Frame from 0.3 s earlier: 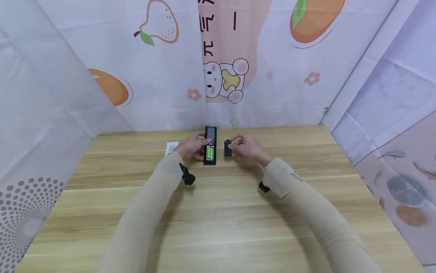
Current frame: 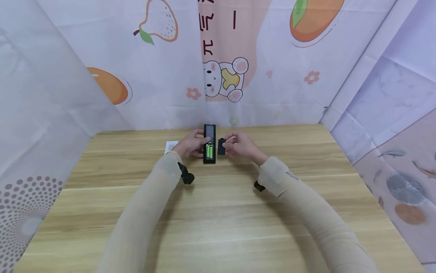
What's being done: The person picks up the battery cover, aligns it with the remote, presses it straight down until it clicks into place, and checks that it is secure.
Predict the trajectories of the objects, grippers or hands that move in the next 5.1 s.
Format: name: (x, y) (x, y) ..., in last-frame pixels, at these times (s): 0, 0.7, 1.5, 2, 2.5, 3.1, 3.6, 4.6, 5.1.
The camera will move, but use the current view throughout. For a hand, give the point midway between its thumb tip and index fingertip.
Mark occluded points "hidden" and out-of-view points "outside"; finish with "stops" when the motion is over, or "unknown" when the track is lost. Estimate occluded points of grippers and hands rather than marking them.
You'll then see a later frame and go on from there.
black battery cover: (221, 147) (213, 151) (210, 154) (211, 153) (209, 154) stops
right hand: (221, 143) (213, 146) (210, 148) (212, 148) (209, 149) stops

